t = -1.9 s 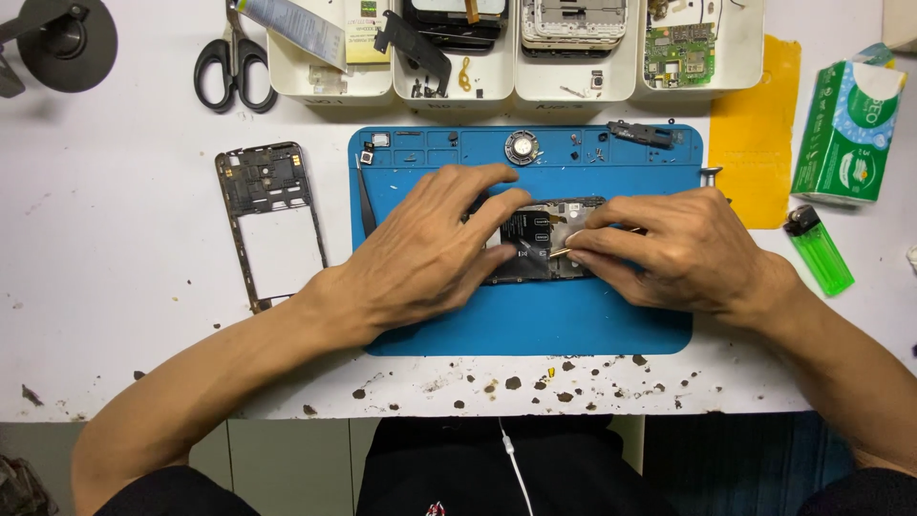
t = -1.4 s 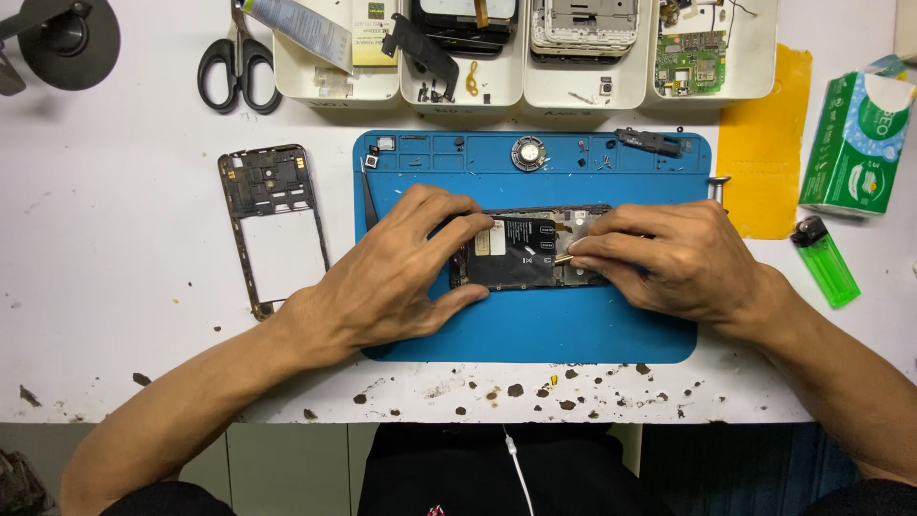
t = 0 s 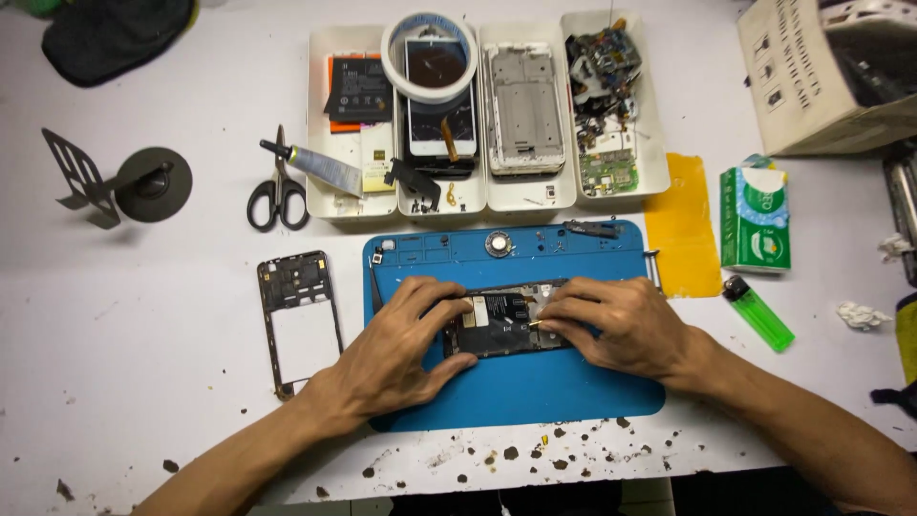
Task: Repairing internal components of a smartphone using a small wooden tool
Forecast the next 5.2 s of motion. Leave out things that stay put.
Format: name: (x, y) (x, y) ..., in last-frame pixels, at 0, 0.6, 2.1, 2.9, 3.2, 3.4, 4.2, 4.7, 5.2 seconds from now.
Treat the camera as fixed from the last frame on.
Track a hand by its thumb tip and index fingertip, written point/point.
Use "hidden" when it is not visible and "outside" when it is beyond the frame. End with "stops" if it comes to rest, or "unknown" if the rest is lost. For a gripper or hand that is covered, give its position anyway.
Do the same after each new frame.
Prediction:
thin metal pry tool: (536, 324) (533, 347) (543, 297) (543, 305) (545, 304) (545, 306) stops
opened smartphone chassis: (510, 320) (507, 346) (515, 297) stops
left hand: (473, 355)/(473, 308) (474, 386)/(468, 331) (467, 329)/(460, 290) stops
right hand: (544, 316)/(542, 317) (539, 346)/(537, 338) (551, 295)/(551, 297) (540, 328)/(553, 304) (544, 327)/(554, 305) (545, 327)/(555, 306) (546, 325)/(556, 306) (546, 326)/(557, 310) (545, 326)/(559, 314)

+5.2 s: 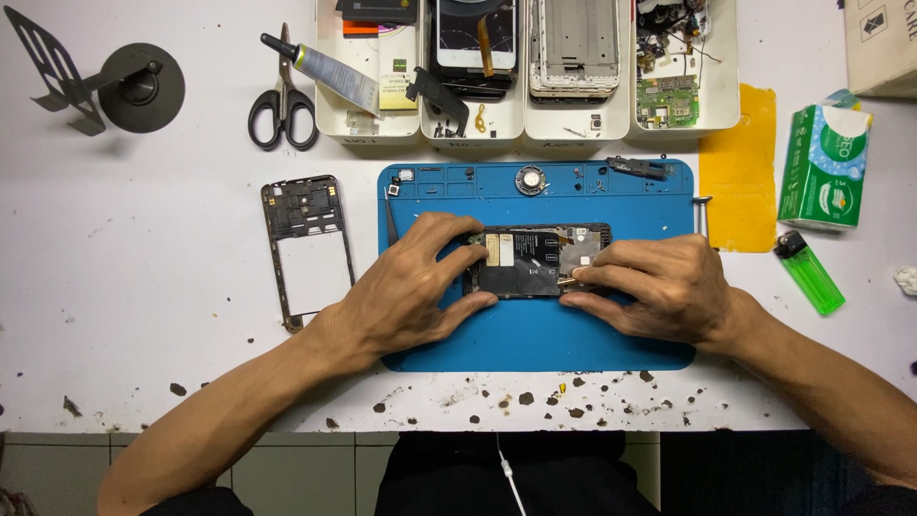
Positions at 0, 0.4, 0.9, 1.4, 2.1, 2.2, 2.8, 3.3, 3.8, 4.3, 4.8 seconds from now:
thin metal pry tool: (567, 280) (566, 278) (565, 279) (567, 279) (569, 280) (571, 279) (567, 272) (564, 267) (564, 264) stops
right hand: (565, 292)/(580, 281) (578, 275)/(583, 276) (579, 275)/(580, 277) (579, 277)/(582, 280) (584, 277)/(588, 278) (579, 283)/(590, 271) (578, 269)/(581, 270) (576, 263)/(575, 265) (571, 259)/(573, 261) stops

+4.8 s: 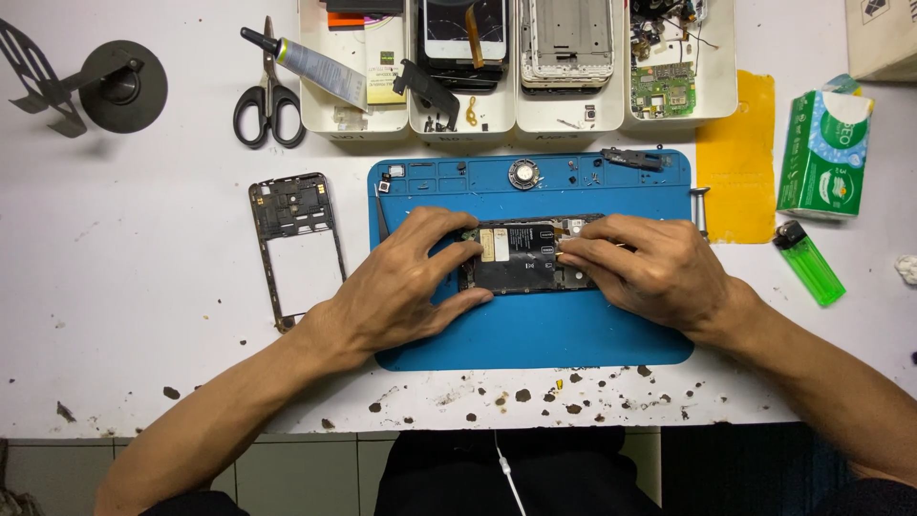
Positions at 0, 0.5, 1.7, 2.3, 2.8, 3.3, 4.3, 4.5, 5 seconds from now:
thin metal pry tool: (559, 254) (558, 248) (558, 237) (556, 237) (549, 246) (558, 245) (589, 251) (597, 255) (600, 260)
left hand: (484, 289)/(480, 250) (483, 288)/(479, 249) (483, 291)/(479, 250) (488, 290)/(490, 224) (486, 289)/(495, 229) (486, 289)/(489, 239) stops
right hand: (571, 250)/(569, 252) (567, 247)/(566, 249) (570, 236)/(566, 237) (566, 241)/(558, 243) (574, 241)/(568, 242) (571, 246)/(564, 252) (559, 286)/(558, 255) stops

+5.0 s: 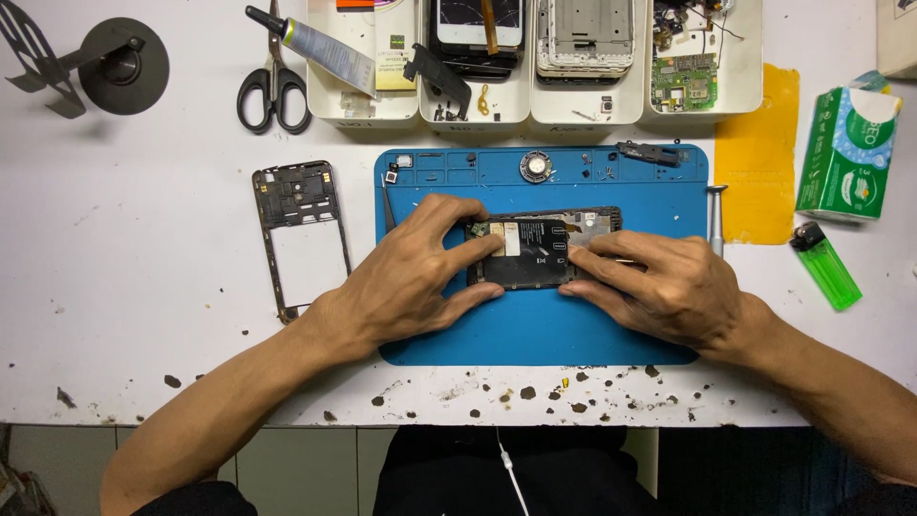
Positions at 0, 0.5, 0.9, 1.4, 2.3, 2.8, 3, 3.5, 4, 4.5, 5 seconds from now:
thin metal pry tool: (613, 258) (614, 258) (616, 253) (602, 249) (593, 249) (637, 249) (642, 235) (661, 213) (653, 216) (637, 223) (643, 245)
black labelled film sheet: (527, 252) (528, 252) (529, 253) (528, 253) (512, 263) (508, 273) (511, 275) (505, 276) (505, 276) (508, 275) (524, 260)
left hand: (493, 283)/(496, 240) (494, 284)/(496, 240) (497, 293)/(497, 239) (499, 294)/(497, 238) (500, 300)/(548, 196) (503, 292)/(510, 258) (503, 290)/(500, 257) (491, 292)/(508, 260) (490, 289)/(508, 259) (499, 291)/(516, 256) (503, 297)/(542, 216)
right hand: (575, 282)/(572, 257) (574, 282)/(573, 257) (582, 280)/(576, 254) (610, 252)/(575, 246) (586, 244)/(622, 212) (640, 257)/(630, 231) (655, 230)/(627, 217) (699, 189)/(665, 198) (680, 191)/(658, 191) (667, 204)/(643, 218) (657, 257)/(641, 231)

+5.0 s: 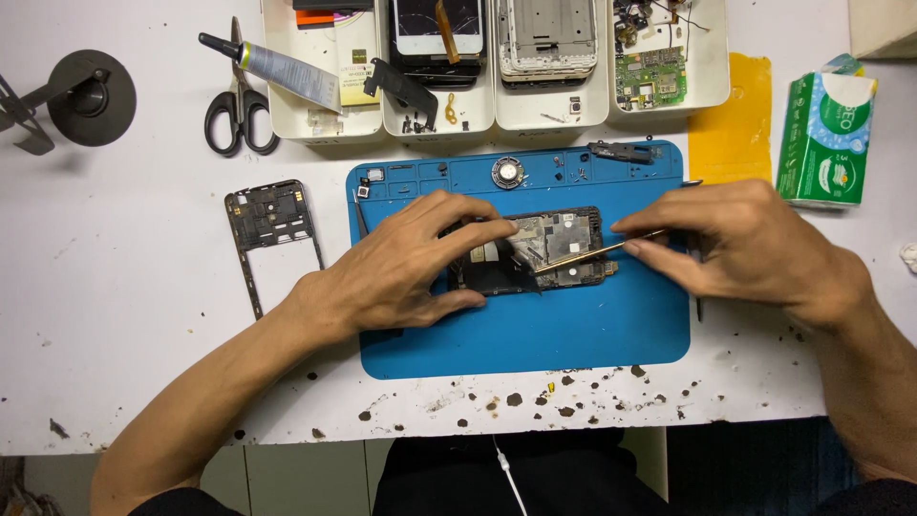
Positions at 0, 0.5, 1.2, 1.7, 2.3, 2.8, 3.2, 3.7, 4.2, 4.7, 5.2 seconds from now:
thin metal pry tool: (619, 245) (570, 265) (569, 269) (615, 254) (579, 260) (565, 270) (569, 270) (562, 278) (563, 279) (565, 274) (565, 268)
left hand: (481, 306)/(511, 223) (484, 300)/(484, 254) (483, 300)/(484, 254) (482, 299)/(497, 234) (482, 300)/(497, 233) (484, 300)/(483, 261) stops
right hand: (633, 257)/(616, 231) (587, 270)/(581, 254) (587, 274)/(583, 256) (625, 252)/(631, 241) (591, 264)/(596, 250) (581, 277)/(577, 259) (596, 271)/(584, 262) (578, 282)/(573, 269) (575, 283)/(575, 274) (581, 279)/(582, 267) (581, 271)/(583, 262)

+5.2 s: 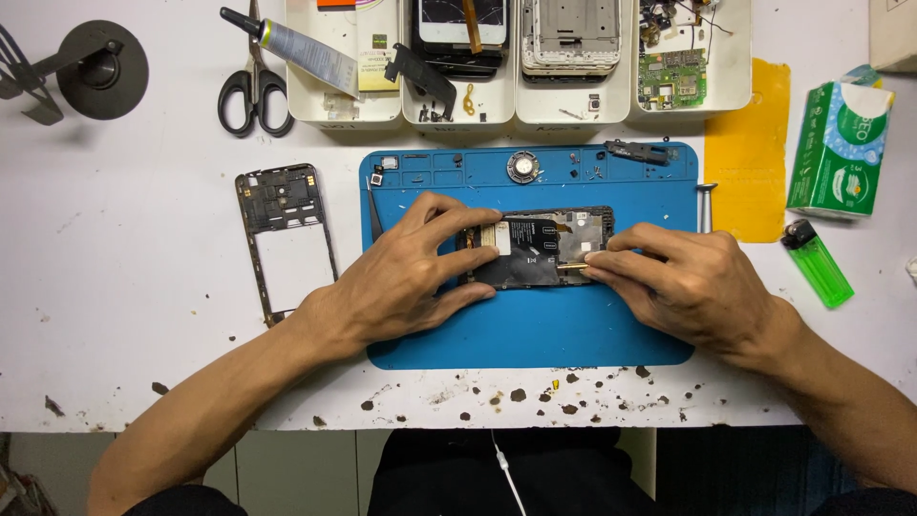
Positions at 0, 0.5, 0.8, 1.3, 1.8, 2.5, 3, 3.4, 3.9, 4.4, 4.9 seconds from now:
thin metal pry tool: (576, 265) (572, 263) (570, 262) (569, 258) (567, 256) (565, 255) (564, 254) (563, 250) (563, 249) (561, 246) (560, 237)
left hand: (494, 293)/(495, 251) (493, 294)/(494, 252) (494, 294)/(493, 253) (495, 292)/(494, 253) (493, 293)/(496, 251) (495, 292)/(494, 253) (494, 293)/(496, 254) (493, 293)/(497, 256) (490, 295)/(506, 209) stops
right hand: (592, 269)/(595, 260) (586, 268)/(587, 258) (582, 266)/(588, 257) (579, 261)/(584, 252) (577, 259)/(582, 248) (574, 259)/(578, 247) (572, 257)/(577, 245) (572, 252)/(576, 243) (569, 253)/(572, 241) (565, 250)/(572, 238) (562, 242)/(573, 232)

